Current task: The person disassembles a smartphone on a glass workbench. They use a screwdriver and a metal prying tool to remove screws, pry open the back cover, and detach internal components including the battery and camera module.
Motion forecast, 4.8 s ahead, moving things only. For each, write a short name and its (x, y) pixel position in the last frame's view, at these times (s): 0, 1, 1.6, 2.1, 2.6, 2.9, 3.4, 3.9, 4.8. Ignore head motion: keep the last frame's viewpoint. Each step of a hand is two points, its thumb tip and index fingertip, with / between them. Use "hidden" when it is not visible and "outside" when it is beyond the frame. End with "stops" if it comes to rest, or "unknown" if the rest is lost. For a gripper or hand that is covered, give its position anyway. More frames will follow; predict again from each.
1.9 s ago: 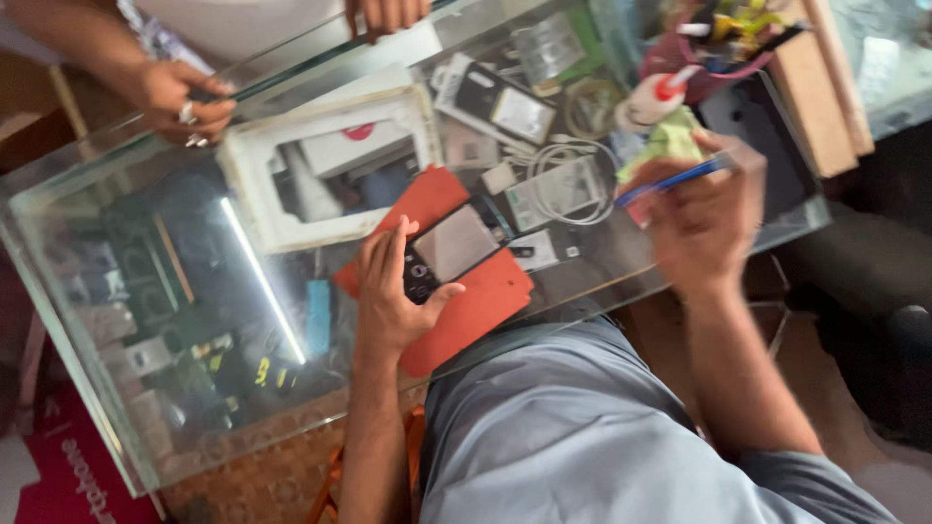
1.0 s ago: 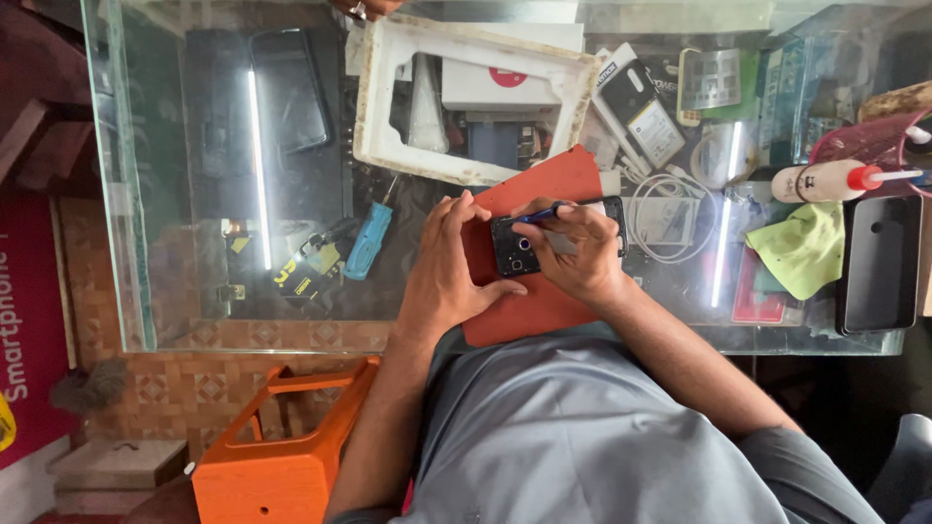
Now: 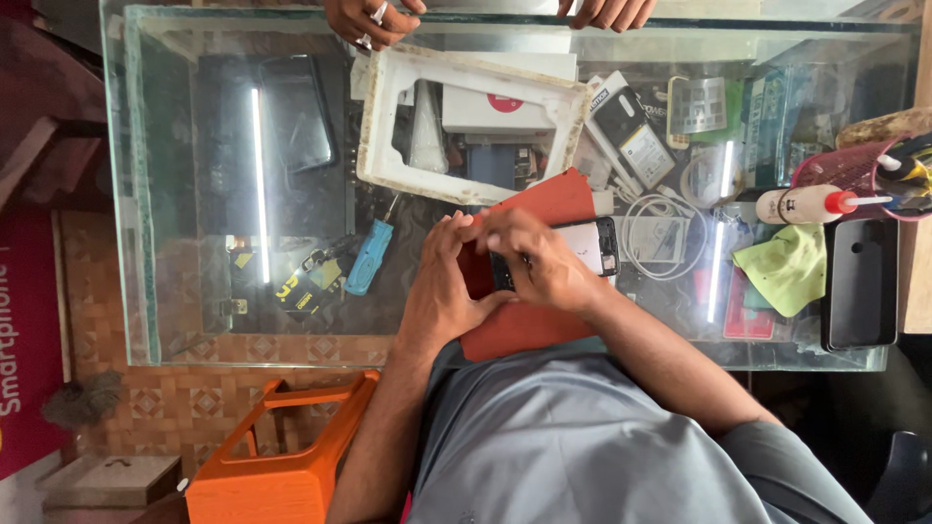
dark blue precision screwdriver: (507, 245) (505, 246) (527, 225) (519, 247) (521, 249) (521, 251) (508, 261) (514, 246) (547, 231)
left hand: (512, 298)/(459, 219) (517, 296)/(461, 213) (517, 299)/(469, 216) (518, 299)/(473, 218) (517, 299)/(473, 218) (517, 300)/(474, 218) (516, 296)/(472, 217) (511, 293)/(471, 215) (518, 290)/(495, 234)
right hand: (496, 247)/(496, 231) (498, 250)/(512, 223) (523, 236)/(546, 204) (515, 257)/(531, 235) (511, 257)/(537, 235) (508, 258)/(533, 240) (506, 263)/(505, 258) (503, 257)/(519, 236) (539, 248)/(567, 215)

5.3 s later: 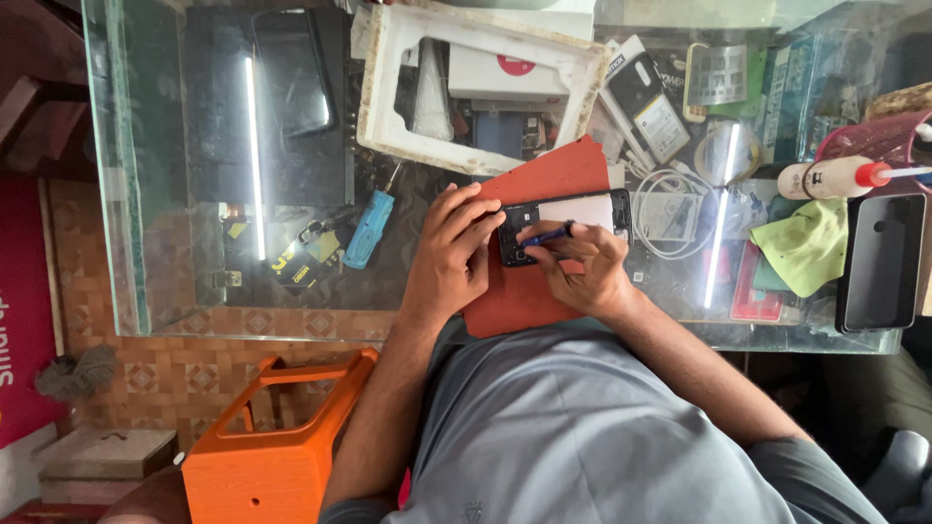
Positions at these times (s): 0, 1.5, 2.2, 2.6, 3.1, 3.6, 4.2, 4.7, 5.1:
dark blue precision screwdriver: (548, 236) (533, 239) (522, 250) (527, 247) (556, 235) (525, 263) (521, 267) (532, 256) (515, 269)
right hand: (537, 246)/(577, 228) (529, 252)/(548, 240) (533, 257)/(535, 245) (522, 254)/(533, 238) (547, 247)/(586, 214) (520, 276)/(533, 260) (511, 278)/(526, 270) (528, 268)/(545, 248) (512, 285)/(518, 276)

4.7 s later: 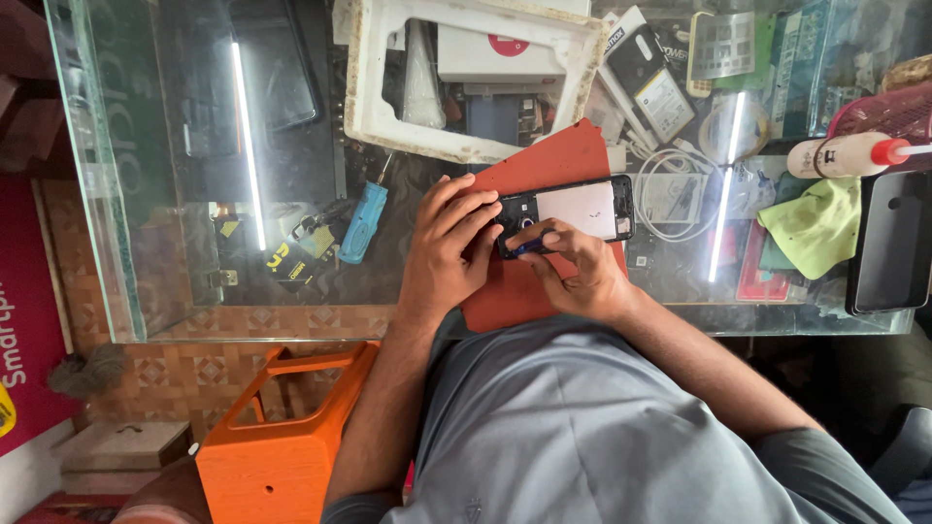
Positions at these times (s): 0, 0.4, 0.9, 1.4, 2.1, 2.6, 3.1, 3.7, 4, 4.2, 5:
black smartphone with open back: (564, 215) (565, 217) (566, 214) (565, 216) (564, 214) (564, 216) (564, 215) (568, 223) (572, 227) (562, 234) (565, 236)
dark blue precision screwdriver: (530, 245) (513, 259) (512, 266) (516, 252) (519, 263) (520, 250) (516, 254) (662, 195) (651, 199) (632, 199) (635, 200)
left hand: (497, 227)/(498, 208) (495, 226)/(497, 208) (493, 228)/(496, 209) (495, 225)/(498, 208) (493, 227)/(496, 206) (495, 225)/(496, 206) (493, 224)/(494, 208) (532, 272)/(535, 220) (518, 240)/(514, 226) (505, 223)/(499, 205) (554, 295)/(504, 198)
right hand: (527, 258)/(543, 237) (511, 276)/(516, 266) (515, 262)/(520, 260) (505, 273)/(520, 262) (512, 273)/(521, 264) (505, 268)/(520, 249) (519, 259)/(529, 240) (641, 231)/(650, 168) (619, 215)/(632, 191) (610, 202)/(617, 199) (607, 216)/(616, 200)

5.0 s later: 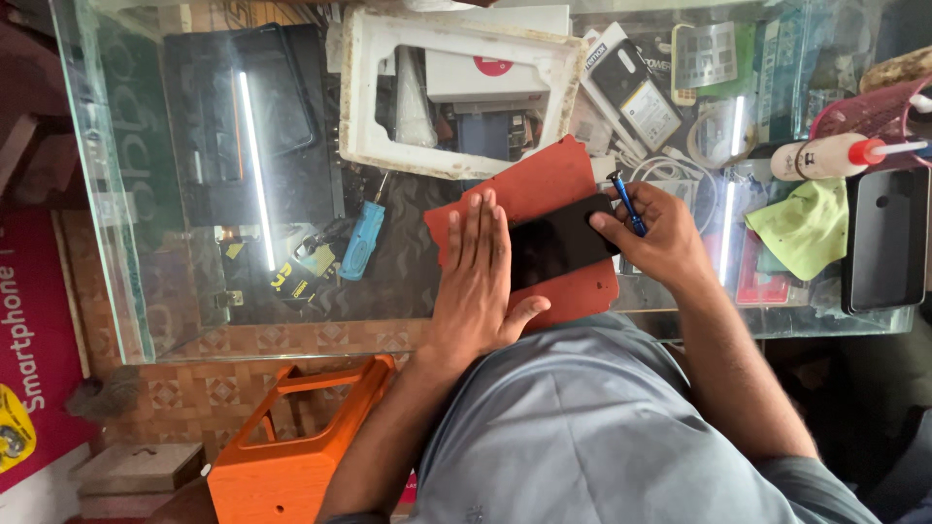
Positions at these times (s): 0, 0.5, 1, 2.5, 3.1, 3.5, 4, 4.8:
black smartphone with open back: (561, 242) (613, 275) (636, 240) (625, 249) (622, 250) (613, 253) (555, 258) (548, 257)
dark blue precision screwdriver: (628, 204) (714, 263) (730, 229) (714, 247) (708, 250) (705, 264) (601, 274) (613, 237)
left hand: (547, 301)/(494, 208) (493, 270)/(478, 236) (496, 247)/(479, 217) (498, 231)/(491, 225) (537, 282)/(524, 275) (499, 246)/(487, 247) (469, 244)/(470, 230) (496, 269)/(494, 261)
right hand: (601, 220)/(610, 205) (689, 263)/(691, 252) (703, 244)/(717, 229) (683, 261)/(701, 247) (680, 264)/(695, 251) (672, 265)/(686, 258) (626, 281)/(602, 261) (595, 242)/(601, 235)

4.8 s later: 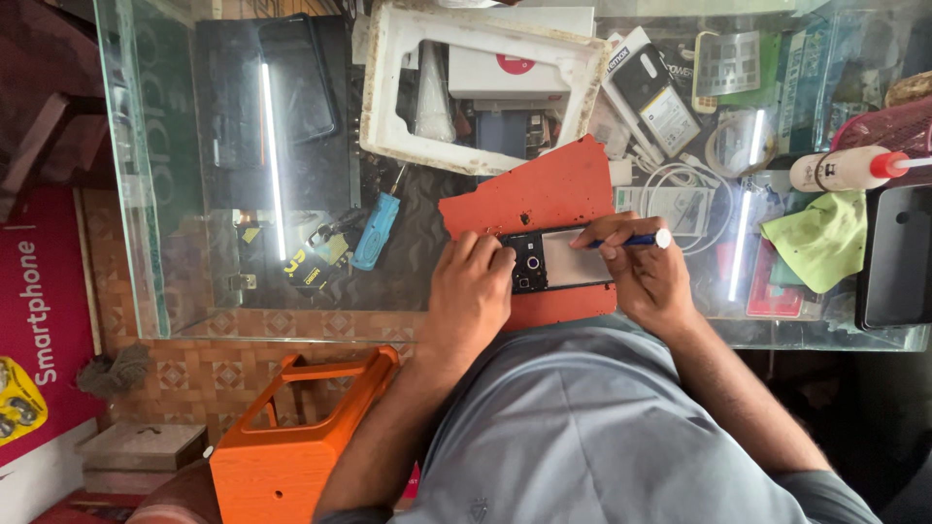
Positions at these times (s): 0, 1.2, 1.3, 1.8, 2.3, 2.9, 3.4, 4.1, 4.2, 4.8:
dark blue precision screwdriver: (629, 240) (637, 245) (638, 246) (639, 248) (618, 254) (638, 237) (646, 246) (640, 253) (637, 253) (565, 278)
left hand: (510, 267)/(508, 259) (478, 237)/(482, 222) (477, 235)/(481, 221) (538, 296)/(540, 286) (536, 293)/(536, 285) (560, 294)/(562, 270) (569, 292)/(570, 279) (495, 234)/(486, 232) (490, 232)/(483, 231) (487, 246)/(473, 245)
right hand: (610, 244)/(617, 237) (617, 249)/(621, 244) (618, 248)/(622, 244) (619, 253)/(624, 245) (601, 260)/(604, 246) (621, 247)/(643, 211) (628, 252)/(651, 218) (621, 260)/(643, 225) (615, 261)/(637, 226) (551, 289)/(586, 272)

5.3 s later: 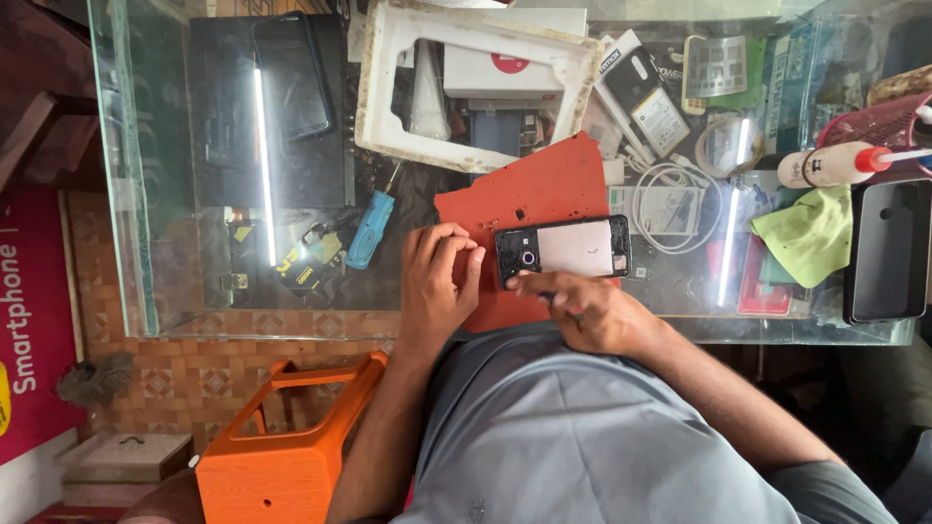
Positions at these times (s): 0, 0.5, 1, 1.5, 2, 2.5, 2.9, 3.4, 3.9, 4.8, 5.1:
dark blue precision screwdriver: (546, 297) (544, 288) (536, 286) (541, 279) (568, 262) (643, 244) (672, 240) stops
left hand: (481, 250)/(470, 246) (490, 254)/(475, 241) (489, 253)/(474, 243) (489, 254)/(477, 244) (525, 295)/(518, 282) (514, 292)/(514, 284) (508, 282)/(509, 277) (509, 280)/(508, 274) (508, 291)/(509, 284) (508, 282)/(505, 281) (482, 239)/(479, 232)
right hand: (542, 303)/(556, 294) (539, 303)/(545, 295) (542, 296)/(547, 294) (535, 287)/(549, 269) (560, 279)/(588, 257) (624, 261)/(681, 230) (647, 258)/(713, 223) stops

